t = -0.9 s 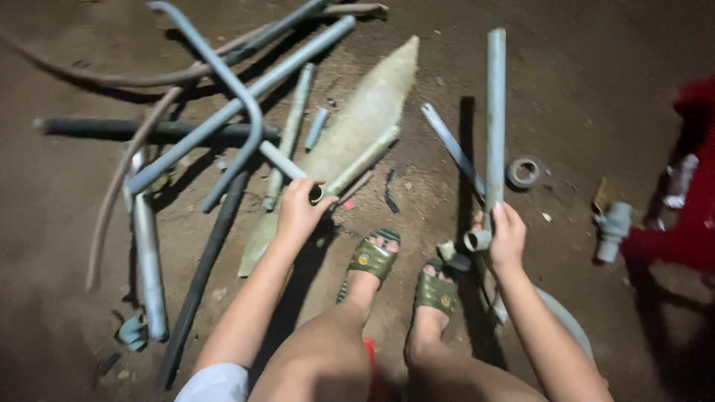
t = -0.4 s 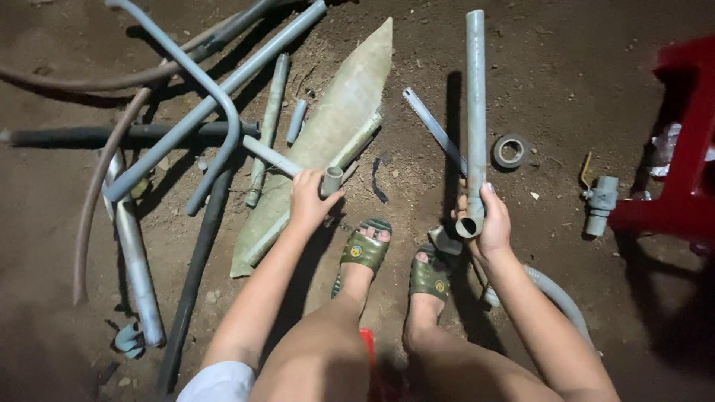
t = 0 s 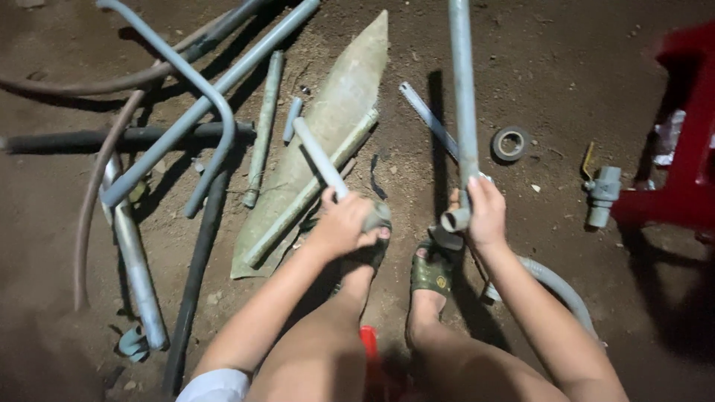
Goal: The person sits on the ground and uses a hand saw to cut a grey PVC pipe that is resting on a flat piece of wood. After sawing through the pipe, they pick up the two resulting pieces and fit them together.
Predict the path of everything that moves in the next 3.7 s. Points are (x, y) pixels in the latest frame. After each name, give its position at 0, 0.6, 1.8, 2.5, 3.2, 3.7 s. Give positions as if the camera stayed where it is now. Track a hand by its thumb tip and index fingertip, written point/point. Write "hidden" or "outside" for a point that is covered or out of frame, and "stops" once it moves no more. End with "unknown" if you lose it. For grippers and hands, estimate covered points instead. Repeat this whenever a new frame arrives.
short light grey PVC pipe with elbow: (332, 176) (368, 172) (363, 176) (387, 167) (369, 207) (366, 210)
long blue-grey PVC pipe with elbow: (466, 106) (424, 103) (404, 108) (456, 103) (513, 99) (494, 102)
left hand: (381, 226)/(372, 200) (420, 243)/(425, 208) (416, 248)/(417, 216) (394, 250)/(403, 219) (281, 175)/(307, 181) (275, 178)/(299, 184)
right hand: (475, 179)/(468, 178) (442, 192)/(450, 172) (431, 191)/(437, 176) (465, 174)/(469, 162) (497, 159)/(505, 144) (481, 168)/(496, 151)

